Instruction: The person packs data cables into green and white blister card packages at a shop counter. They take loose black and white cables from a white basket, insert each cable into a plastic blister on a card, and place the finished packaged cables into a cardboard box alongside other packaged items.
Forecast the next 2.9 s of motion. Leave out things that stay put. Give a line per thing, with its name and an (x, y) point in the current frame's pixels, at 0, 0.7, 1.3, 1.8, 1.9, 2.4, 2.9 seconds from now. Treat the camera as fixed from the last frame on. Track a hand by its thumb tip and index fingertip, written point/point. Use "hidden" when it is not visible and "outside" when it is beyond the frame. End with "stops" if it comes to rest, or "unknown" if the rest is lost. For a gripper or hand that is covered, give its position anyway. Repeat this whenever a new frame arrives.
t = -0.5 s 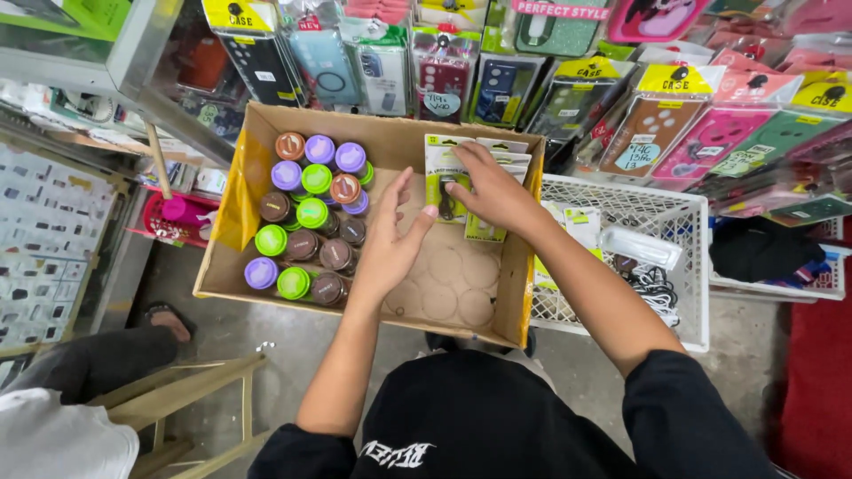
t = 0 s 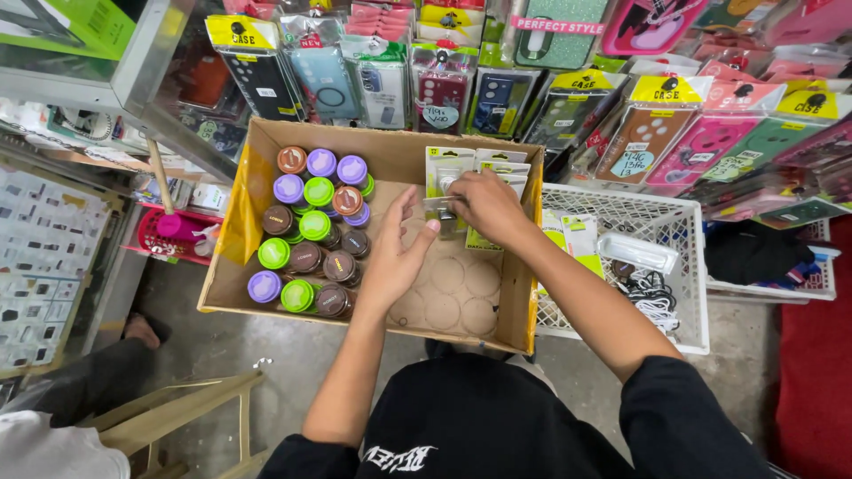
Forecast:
green and white blister pack with black data cable: (450, 205) (494, 221) (587, 222) (682, 254) (695, 264) (731, 285) (717, 300)
left hand: (435, 224)/(411, 185) (470, 276)/(465, 224) (571, 266)/(543, 249) (672, 295)/(662, 252) (690, 299)/(678, 252) (754, 305)/(729, 235) (750, 284)/(733, 244)
right hand: (452, 206)/(453, 200) (536, 177)/(530, 174) (617, 228)/(662, 161) (702, 250)/(749, 183) (717, 254)/(761, 190) (737, 265)/(733, 243) (728, 284)/(706, 282)

